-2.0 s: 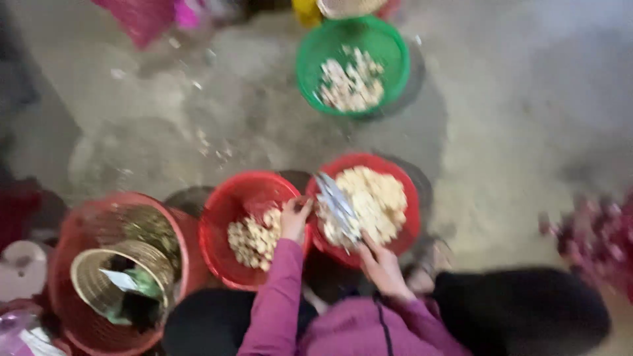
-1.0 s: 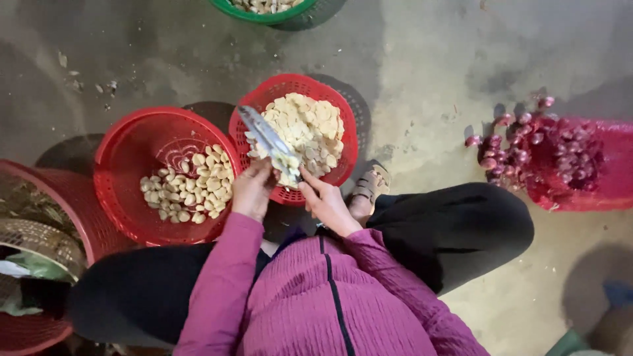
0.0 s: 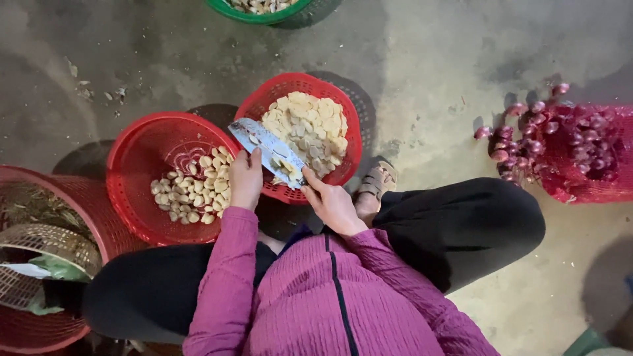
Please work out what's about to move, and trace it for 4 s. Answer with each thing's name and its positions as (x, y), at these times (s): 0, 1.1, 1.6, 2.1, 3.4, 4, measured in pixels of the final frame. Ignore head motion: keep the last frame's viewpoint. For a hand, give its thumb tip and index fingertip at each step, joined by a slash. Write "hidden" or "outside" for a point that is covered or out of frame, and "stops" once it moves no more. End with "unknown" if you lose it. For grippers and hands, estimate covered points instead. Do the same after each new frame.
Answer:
wide-bladed slicing knife with orange handle: (270, 153) (269, 155) (270, 158) (285, 148) (274, 139) (278, 146)
left hand: (259, 150)/(257, 160) (257, 144)/(246, 134) (257, 151)/(245, 141) (209, 160)/(195, 156) (261, 157)/(258, 148) (255, 142)/(252, 140)
right hand: (305, 192)/(303, 171) (305, 194)/(304, 173) (304, 195)/(303, 174) (310, 190)/(311, 172) (306, 181)/(302, 165) (307, 190)/(321, 157)

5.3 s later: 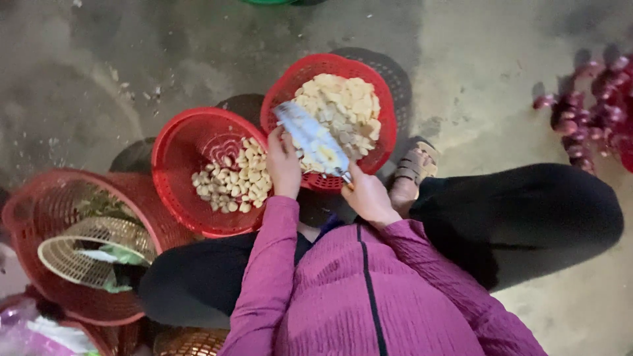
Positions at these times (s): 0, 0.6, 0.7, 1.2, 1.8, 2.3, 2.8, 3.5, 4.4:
wide-bladed slicing knife with orange handle: (314, 140) (312, 152) (311, 150) (296, 146) (290, 149) (285, 158) (296, 148) (308, 141) (340, 124)
left hand: (286, 135)/(283, 128) (239, 159)/(246, 150) (258, 150)/(255, 156) (249, 141)/(245, 141) (266, 150)/(262, 148) (282, 152)/(280, 150) (271, 149)/(268, 142) (280, 147)/(267, 132) (291, 213)/(293, 208)
right hand: (345, 189)/(349, 165) (339, 198)/(343, 179) (339, 195)/(343, 181) (336, 186)/(337, 165) (332, 186)/(335, 163) (328, 192)/(328, 175) (335, 184)/(337, 161) (339, 185)/(342, 168) (381, 145)/(380, 149)

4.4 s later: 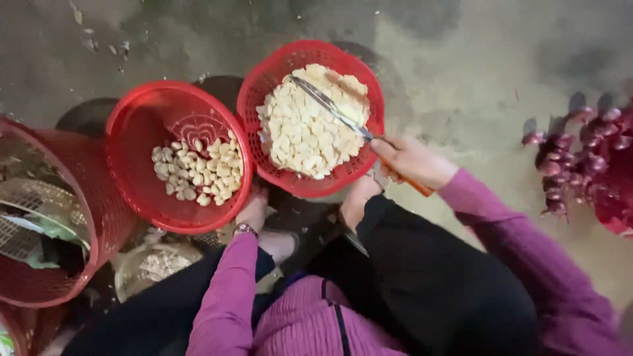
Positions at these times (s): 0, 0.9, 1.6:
wide-bladed slicing knife with orange handle: (334, 111) (315, 109) (286, 125)
left hand: (259, 195)/(262, 190) (236, 130)/(233, 132) (270, 127)/(271, 120)
right hand: (375, 143)/(371, 146) (351, 147)/(350, 137) (339, 160)/(336, 137)

